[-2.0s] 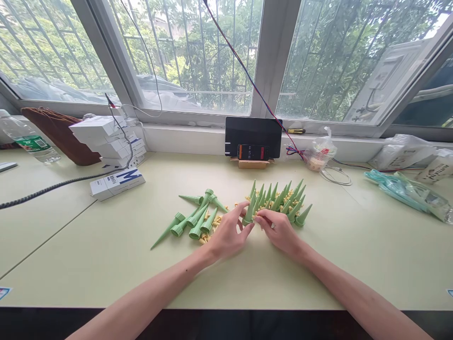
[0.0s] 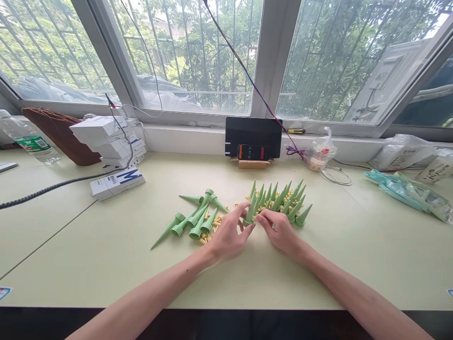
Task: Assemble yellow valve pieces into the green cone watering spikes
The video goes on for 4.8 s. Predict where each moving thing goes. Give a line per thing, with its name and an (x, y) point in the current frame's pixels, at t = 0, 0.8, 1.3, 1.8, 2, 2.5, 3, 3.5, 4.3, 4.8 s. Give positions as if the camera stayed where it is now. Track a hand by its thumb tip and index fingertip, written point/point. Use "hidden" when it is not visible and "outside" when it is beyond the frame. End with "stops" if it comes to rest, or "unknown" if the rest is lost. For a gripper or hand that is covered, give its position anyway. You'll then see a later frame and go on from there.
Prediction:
left hand: (253, 225)/(252, 206) (253, 224)/(252, 205) (254, 226)/(254, 207) (255, 225)/(254, 205) (256, 223)/(253, 206) (257, 223)/(257, 216) (254, 225)/(257, 222) stops

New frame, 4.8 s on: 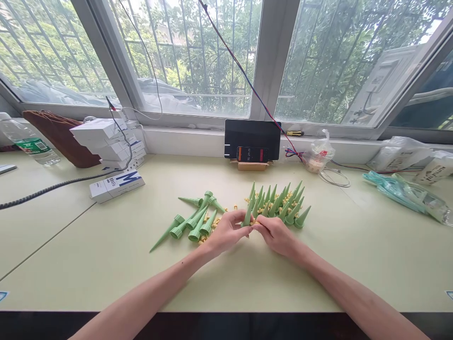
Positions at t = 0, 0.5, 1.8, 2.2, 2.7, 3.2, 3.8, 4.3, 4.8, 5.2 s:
yellow valve piece: (254, 223) (253, 223) hidden (254, 224) (254, 222) (258, 232) (257, 233) (257, 232) (257, 228) (254, 223)
left hand: (257, 228)/(257, 224) (255, 229)/(256, 229) (254, 227)/(256, 229) (254, 228)/(254, 228) (256, 224)/(259, 221) (256, 232)/(260, 229) (256, 232)/(260, 231) (257, 232)/(260, 233) (257, 227)/(259, 227) (257, 225)/(258, 223)
right hand: (255, 224)/(267, 234) (256, 224)/(267, 237) (256, 224)/(268, 233) (254, 225)/(268, 233) (255, 224)/(267, 234) (256, 234)/(269, 245) (255, 234)/(267, 245) (255, 234)/(267, 246) (256, 229)/(265, 239) (255, 225)/(263, 236)

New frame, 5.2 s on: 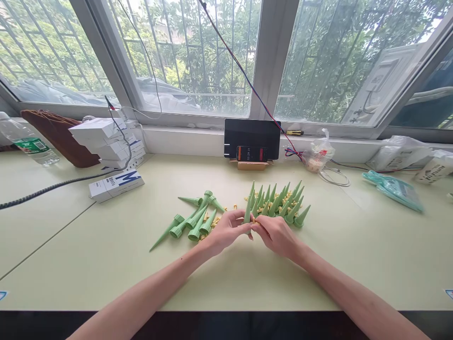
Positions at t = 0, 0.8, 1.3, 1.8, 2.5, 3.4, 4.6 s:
green cone watering spike: (248, 215) (248, 217) (249, 218) (249, 219) (247, 215) (247, 215) (246, 204)
yellow valve piece: (254, 223) (254, 224) hidden hidden (253, 222) (254, 221) (252, 194)
left hand: (256, 225)/(257, 223) (259, 227)/(258, 226) (260, 228)/(257, 228) (259, 228)/(257, 229) (255, 223)/(257, 218) (253, 220)/(258, 214) (252, 232)/(243, 241)
right hand: (255, 224)/(263, 235) (256, 224)/(265, 237) (256, 224)/(262, 237) (256, 223)/(263, 238) (256, 221)/(267, 235) (256, 223)/(266, 236) (256, 191)/(255, 198)

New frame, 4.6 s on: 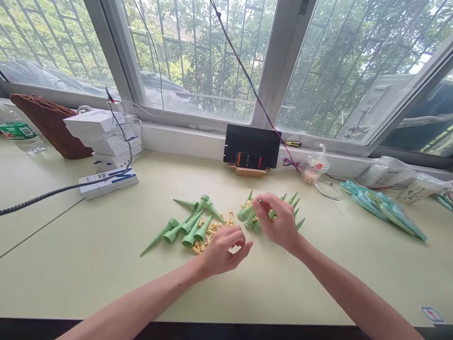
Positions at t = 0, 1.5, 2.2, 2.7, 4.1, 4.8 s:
green cone watering spike: (245, 213) (243, 204) stops
green cone watering spike: (214, 212) (214, 212) (214, 212) (211, 207) (236, 219) (221, 219)
left hand: (248, 243)/(239, 251) (255, 258)/(241, 267) (254, 260)/(239, 269) (252, 259)/(244, 266) (236, 214)/(239, 212) (218, 201)/(226, 203)
right hand: (257, 202)/(255, 209) (247, 192)/(246, 198) (218, 209)/(224, 212) (213, 214)/(214, 212) (235, 232)/(240, 211) (234, 231)/(228, 222)

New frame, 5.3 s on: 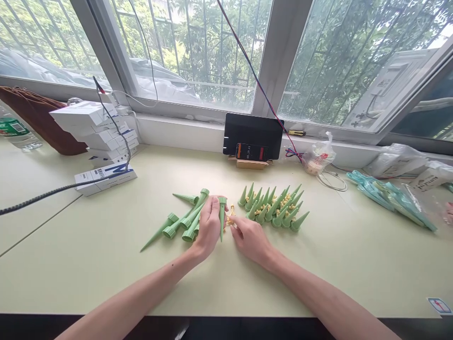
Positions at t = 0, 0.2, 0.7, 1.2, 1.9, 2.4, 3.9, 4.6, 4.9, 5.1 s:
green cone watering spike: (222, 214) (223, 215) (224, 215) (224, 216) (225, 218) (226, 217) (225, 217) (231, 221) (238, 230) (241, 231)
yellow valve piece: hidden hidden hidden hidden hidden hidden (238, 218) (244, 226) (255, 227) (256, 227)
left hand: (218, 197)/(227, 204) (220, 198)/(227, 206) (221, 199)/(227, 211) (223, 200)/(228, 211) (224, 199)/(228, 212) (224, 200)/(228, 213) (224, 201)/(228, 212) (231, 204)/(233, 217) (243, 211)/(242, 222) (246, 213)/(247, 217)
right hand: (234, 227)/(227, 221) (234, 226)/(229, 227) (230, 229)/(227, 228) (231, 228)/(231, 230) (233, 226)/(229, 228) (231, 231)/(230, 229) (239, 222)/(237, 225) (248, 228)/(245, 231) (258, 227)/(258, 230) (257, 227)/(257, 228)

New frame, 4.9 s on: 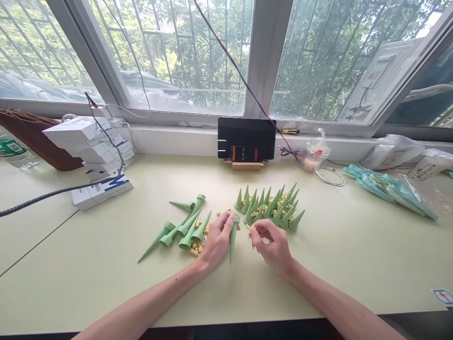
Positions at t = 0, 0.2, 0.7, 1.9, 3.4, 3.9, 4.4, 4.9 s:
left hand: (238, 215)/(238, 226) (241, 216)/(243, 221) (242, 218)/(243, 221) (243, 221)/(241, 220) (242, 219)/(239, 222) (243, 221)/(243, 215) (245, 224)/(242, 220) (245, 223)/(243, 221)

